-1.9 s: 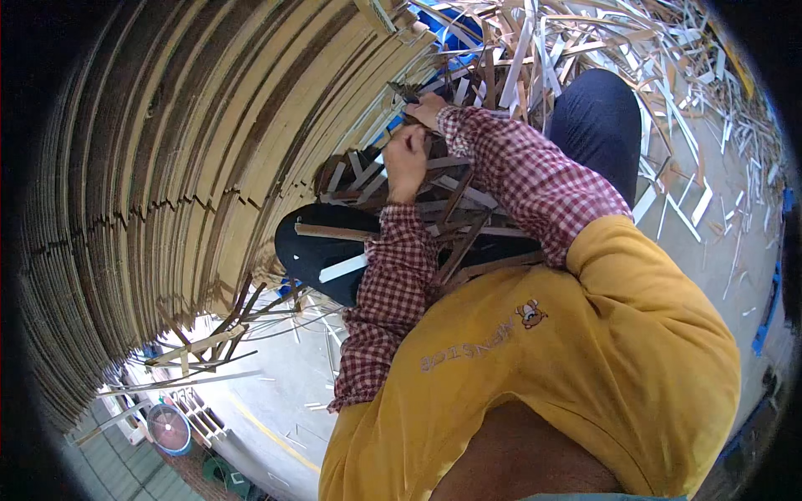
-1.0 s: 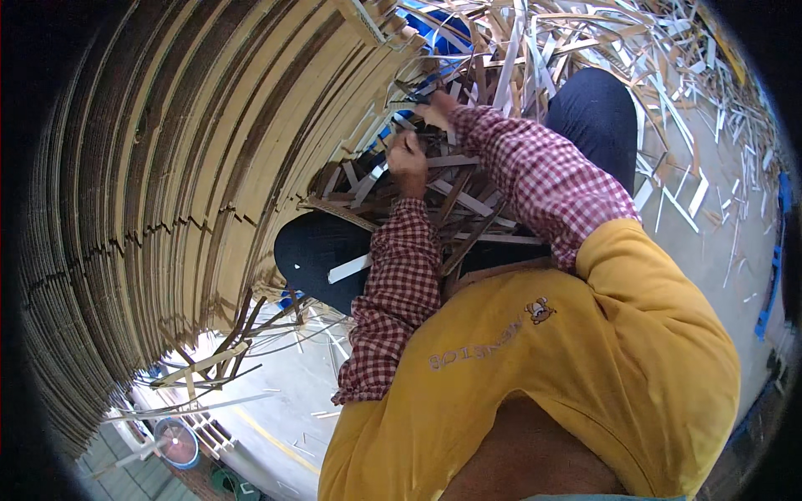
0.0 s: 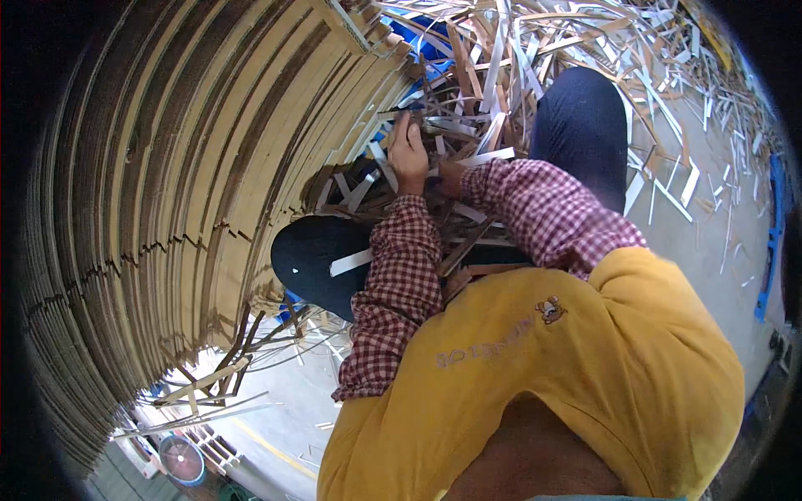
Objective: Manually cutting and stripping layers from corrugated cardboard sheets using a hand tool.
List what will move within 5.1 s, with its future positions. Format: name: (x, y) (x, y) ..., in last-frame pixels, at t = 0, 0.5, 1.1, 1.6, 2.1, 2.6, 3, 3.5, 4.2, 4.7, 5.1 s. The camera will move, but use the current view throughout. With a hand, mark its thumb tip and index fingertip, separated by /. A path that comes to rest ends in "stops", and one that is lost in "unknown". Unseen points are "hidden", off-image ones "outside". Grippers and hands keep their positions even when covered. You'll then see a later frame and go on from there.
black-handled metal pliers: (432, 179) (395, 104) (433, 138) (380, 120) (400, 138) (411, 153) (358, 150) (367, 173) (393, 126) (412, 115) (430, 179)
left hand: (408, 129)/(403, 124) (384, 145)/(397, 152) (389, 140)/(398, 146) (378, 131)/(376, 123) (379, 130)/(371, 124) (379, 166)/(387, 166) (339, 186)/(344, 175) (342, 170)/(339, 164) (354, 163)/(361, 160) (361, 156)/(366, 158) (389, 139)/(397, 139)
right hand: (425, 151)/(429, 145) (399, 123)/(406, 123) (443, 170)/(450, 162) (377, 132)/(391, 131) (395, 141)/(400, 136) (423, 175)/(436, 169) (360, 167)/(382, 163) (362, 199)/(352, 183) (391, 133)/(406, 139) (412, 131)/(414, 128) (432, 170)/(438, 165)

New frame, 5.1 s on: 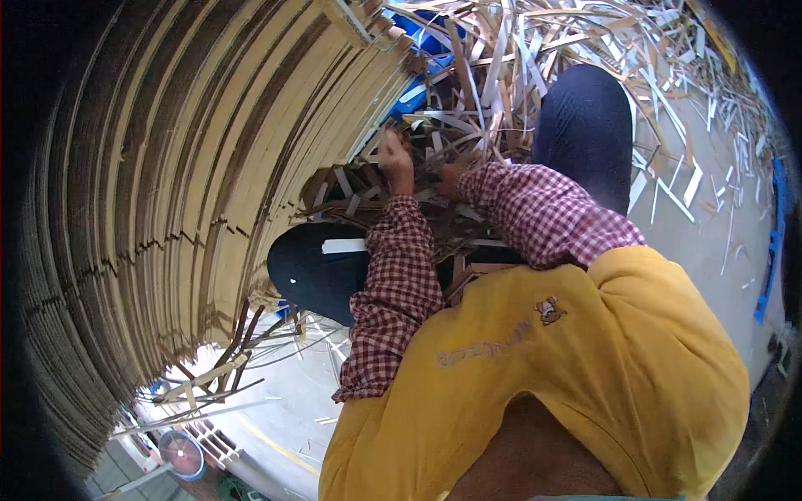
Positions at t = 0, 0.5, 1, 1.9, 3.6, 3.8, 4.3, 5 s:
black-handled metal pliers: (431, 175) (406, 104) (403, 111) (427, 113) (405, 115) (438, 151) (444, 99) (416, 135)
left hand: (390, 134)/(398, 134) (378, 149)/(393, 150) (395, 140)/(400, 143) (380, 146)/(393, 150) (366, 154)/(358, 154) (367, 149)/(362, 155) (410, 152)/(396, 149) (403, 129)/(390, 124)
right hand: (434, 166)/(440, 161) (407, 120)/(418, 125) (407, 125)/(419, 133) (429, 137)/(438, 135) (410, 134)/(422, 131) (425, 158)/(435, 152) (444, 118)/(455, 121) (418, 142)/(428, 140)

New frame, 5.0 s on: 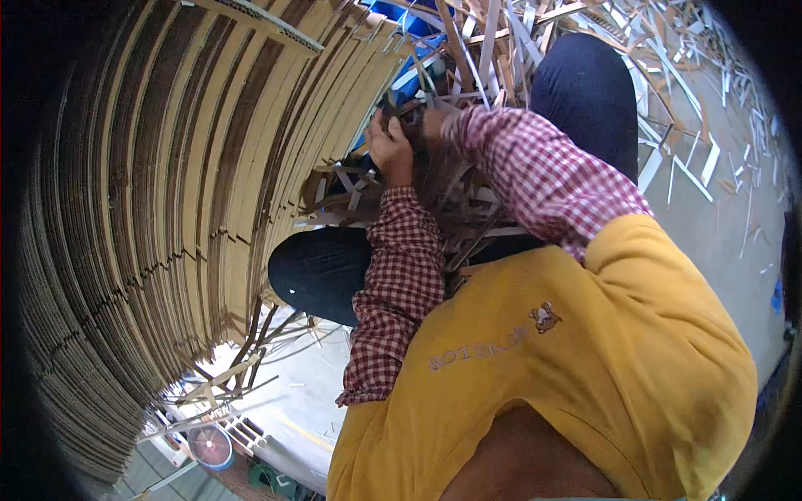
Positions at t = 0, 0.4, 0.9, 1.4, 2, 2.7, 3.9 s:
black-handled metal pliers: (414, 120) (422, 100) (418, 112) (412, 96) (411, 97) (410, 98) (445, 126)
left hand: (395, 119)/(381, 114) (373, 131)/(383, 131) (375, 124)/(376, 121) (401, 135)/(406, 144) (398, 121)/(392, 114) (406, 133)/(404, 134) (405, 120)/(390, 113)
right hand: (416, 128)/(426, 125) (423, 125)/(434, 118) (413, 134)/(423, 126) (413, 114)/(431, 108) (438, 139)/(439, 133) (406, 113)/(426, 107) (451, 147)/(458, 140)

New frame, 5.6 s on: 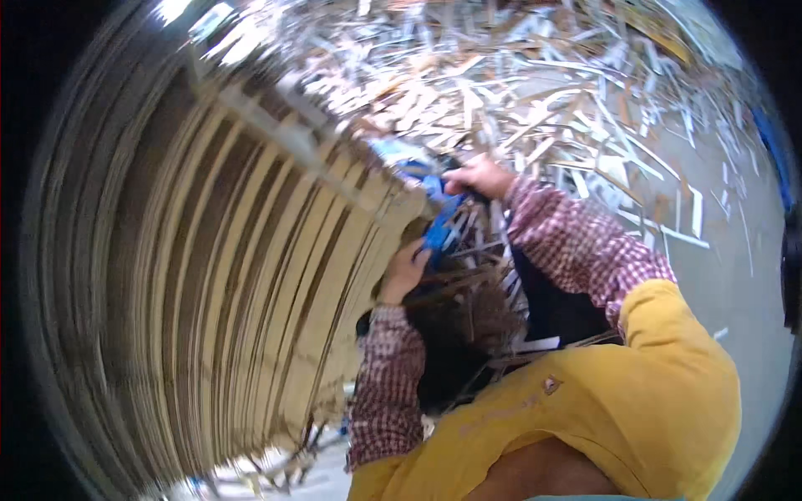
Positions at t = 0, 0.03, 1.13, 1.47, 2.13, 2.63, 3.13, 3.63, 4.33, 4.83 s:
black-handled metal pliers: (449, 167) (447, 165) (504, 213) (587, 243) (715, 203) outside (55, 167) (66, 229) (47, 219) (562, 190)
left hand: (427, 250)/(424, 240) (427, 253)/(424, 243) (455, 285)/(457, 287) (406, 89)/(415, 96) (286, 121)/(300, 121) (267, 40)/(278, 46) (55, 341)/(75, 329) unknown
right hand: (446, 176)/(453, 187) (445, 180)/(451, 189) (494, 218)/(498, 237) (585, 248)/(586, 275) (709, 214)/(708, 240) outside/(525, 12) unknown

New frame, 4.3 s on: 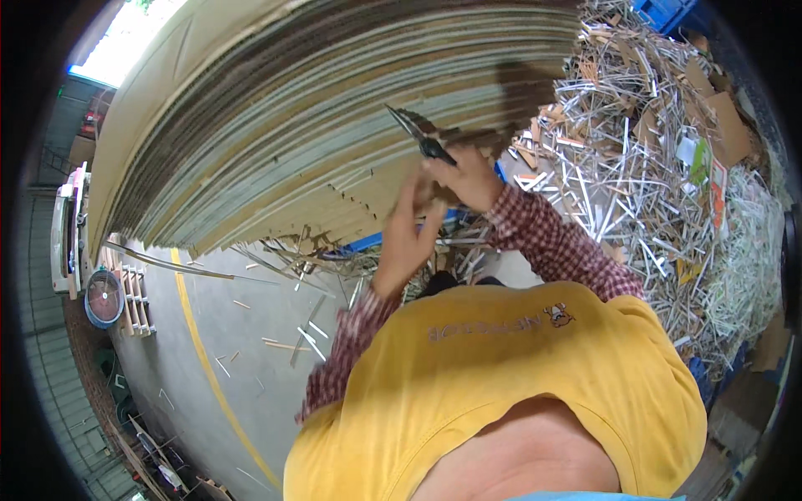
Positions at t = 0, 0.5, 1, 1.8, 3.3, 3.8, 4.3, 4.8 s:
black-handled metal pliers: (424, 140) (524, 272) (380, 134) (415, 141) (434, 143) (433, 195) (437, 173) (447, 202)
left hand: (434, 203)/(422, 178) (108, 71)/(102, 61) (159, 38)/(159, 34) (185, 22)/(185, 19) unknown
right hand: (435, 177)/(437, 176) (525, 277)/(532, 276) (393, 175)/(403, 178) (420, 193)/(424, 191) (439, 173)/(445, 179) (433, 212)/(438, 214) (438, 193)/(445, 204) (457, 230)/(462, 224)

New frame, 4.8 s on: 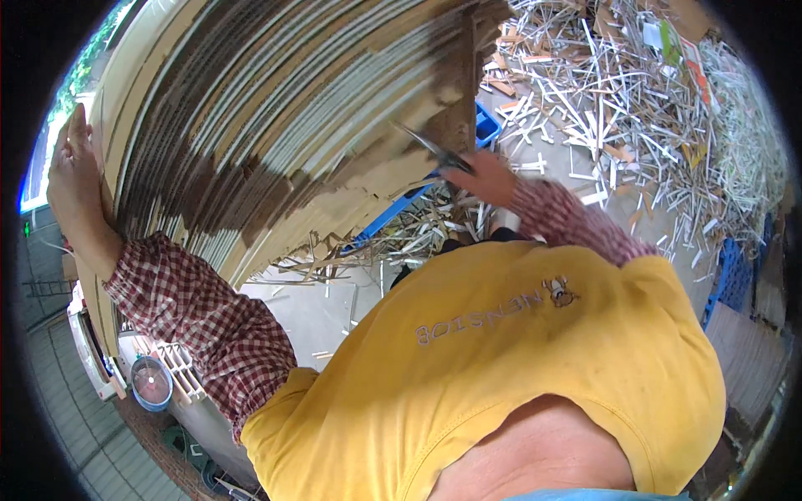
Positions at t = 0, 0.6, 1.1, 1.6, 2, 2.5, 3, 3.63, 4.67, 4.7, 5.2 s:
black-handled metal pliers: (440, 152) (413, 122) (406, 130) (421, 131) (396, 120) (427, 151) (516, 220) (411, 112) (419, 105) (418, 104) (428, 142)
left hand: (83, 114)/(74, 117) (89, 102)/(81, 107) (92, 98)/(84, 106) (94, 96)/(88, 104) (94, 100)/(91, 106) (92, 102)/(84, 110) stops
right hand: (461, 175)/(463, 168) (422, 145)/(436, 152) (417, 165)/(424, 160) (429, 155)/(442, 158) (407, 150)/(420, 156) (442, 174)/(450, 174) (494, 232)/(487, 213) (411, 134)/(425, 145) (428, 130)/(441, 137) (428, 131)/(441, 137) (439, 168)/(450, 170)

